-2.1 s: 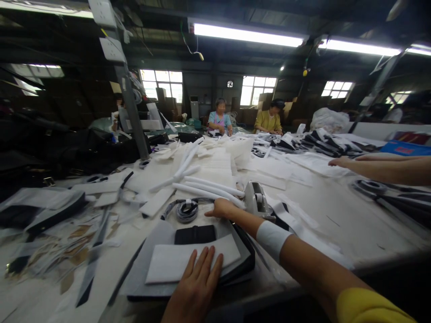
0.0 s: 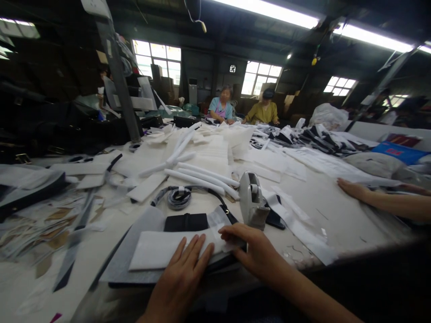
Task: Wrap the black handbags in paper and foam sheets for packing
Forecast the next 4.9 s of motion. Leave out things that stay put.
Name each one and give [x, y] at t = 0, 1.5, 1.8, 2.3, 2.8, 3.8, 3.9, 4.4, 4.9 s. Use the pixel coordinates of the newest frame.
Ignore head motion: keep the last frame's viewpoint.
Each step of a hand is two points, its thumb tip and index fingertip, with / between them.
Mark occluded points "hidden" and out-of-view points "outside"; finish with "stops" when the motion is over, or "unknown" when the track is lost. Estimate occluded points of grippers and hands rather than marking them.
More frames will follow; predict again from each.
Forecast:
translucent white paper strip: [220, 233] outside outside [243, 318] [241, 293] [229, 254] [229, 251] [220, 243] [219, 234]
left hand: [192, 269]/[213, 246] [203, 268]/[223, 250] [203, 266]/[220, 245] [206, 267]/[222, 249] [209, 272]/[224, 250] [210, 273]/[219, 261] [209, 275]/[220, 263] [203, 272]/[215, 261] [210, 272]/[223, 255]
right hand: [232, 244]/[219, 235] outside/[238, 299] [246, 303]/[232, 296] [251, 321]/[238, 309] [242, 273]/[231, 264] [234, 253]/[228, 252] [233, 252]/[227, 252] [223, 244]/[229, 251] [218, 237]/[221, 221]

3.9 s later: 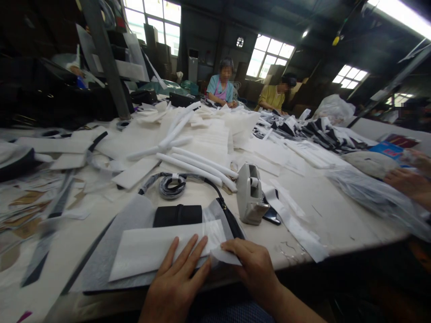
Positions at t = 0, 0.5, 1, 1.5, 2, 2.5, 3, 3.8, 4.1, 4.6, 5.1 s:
translucent white paper strip: [224, 254] [213, 243] [213, 231] [217, 234] [219, 232] [217, 233] [218, 237] [217, 242] [217, 240] [214, 236] [215, 237]
piece of clear tape: hidden hidden hidden hidden hidden [269, 200] [263, 222] [208, 229] [210, 228] [210, 218] [208, 221]
left hand: [200, 274]/[212, 261] [194, 271]/[208, 259] [201, 272]/[216, 254] [195, 264]/[215, 252] [194, 263]/[216, 253] [204, 269]/[217, 253] [194, 268]/[217, 254] [207, 272]/[218, 254] [208, 271]/[217, 253] [204, 266]/[217, 251] [195, 265]/[217, 250]
right hand: [228, 252]/[222, 251] [217, 241]/[224, 249] [212, 233]/[216, 215] [226, 220]/[228, 214] [262, 189]/[256, 197] [276, 199]/[267, 205] [264, 217]/[263, 222] [211, 232]/[215, 229] [208, 232]/[210, 221] [206, 214]/[208, 205] [205, 211]/[200, 209]

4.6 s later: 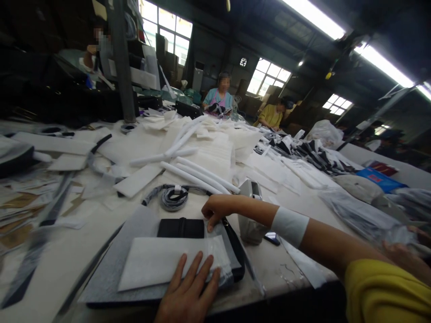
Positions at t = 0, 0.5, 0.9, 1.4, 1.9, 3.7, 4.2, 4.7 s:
black handbag in thin paper: [171, 252] [175, 251] [180, 250] [186, 244] [185, 242] hidden hidden [172, 223]
white foam pad: [174, 261] [175, 260] [179, 257] [187, 248] [187, 250] hidden hidden [170, 212]
translucent white paper strip: [218, 256] [220, 257] [218, 249] [221, 241] [222, 240] hidden hidden [204, 194]
translucent white paper strip: hidden hidden hidden hidden hidden [291, 228] [268, 260] hidden
left hand: [208, 290]/[221, 273] [198, 288]/[222, 272] [192, 303]/[216, 275] [142, 293]/[169, 269] [131, 298]/[165, 269] unknown
right hand: [209, 230]/[211, 220] [211, 228]/[205, 225] [220, 285]/[209, 266] [224, 260]/[213, 249] [194, 274]/[177, 263] [291, 214]/[285, 215] [267, 257]/[263, 238] unknown

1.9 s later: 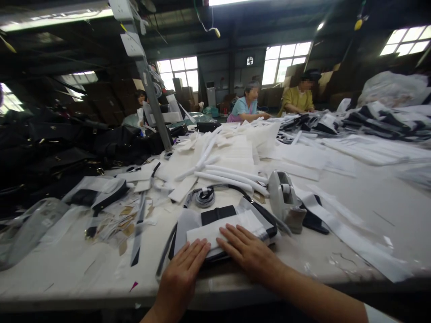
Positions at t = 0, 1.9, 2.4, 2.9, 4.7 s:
black handbag in thin paper: [221, 227] hidden hidden [208, 213] [223, 227]
white foam pad: [224, 232] hidden hidden [205, 205] [226, 229]
translucent white paper strip: [251, 224] hidden hidden [228, 189] hidden
translucent white paper strip: hidden [335, 212] [304, 241] hidden [194, 221]
right hand: [233, 252]/[218, 242] [333, 197]/[327, 200] [300, 237]/[300, 224] unknown

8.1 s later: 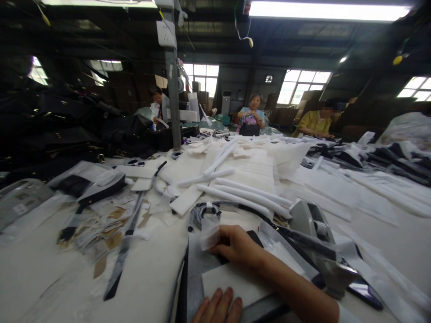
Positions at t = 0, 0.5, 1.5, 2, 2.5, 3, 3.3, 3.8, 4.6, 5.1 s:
black handbag in thin paper: hidden [243, 269] [249, 272] [250, 277] [251, 276] [252, 279] [253, 281] [255, 281] [243, 276] [242, 269]
white foam pad: hidden [249, 277] [255, 274] [256, 280] [256, 280] [255, 280] [258, 280] [259, 281] [250, 281] [248, 272]
translucent white paper strip: hidden [283, 262] [297, 276] [301, 279] [300, 279] [300, 276] [301, 278] [305, 279] [293, 277] [288, 272]
translucent white paper strip: [209, 237] [218, 299] [225, 313] [227, 316] [230, 316] outside outside outside outside [225, 317]
right hand: [211, 252]/[207, 249] [230, 281]/[208, 286] [245, 315]/[217, 309] outside/[220, 320] outside outside outside outside outside [225, 304]/[222, 307]

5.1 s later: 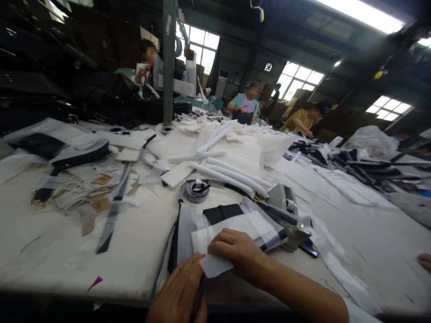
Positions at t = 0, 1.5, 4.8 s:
translucent white paper strip: [213, 259] [203, 241] hidden
left hand: [194, 288]/[204, 264] [197, 247]/[198, 228] unknown
right hand: [211, 252]/[209, 255] [212, 235]/[212, 239] [310, 210]/[297, 216]

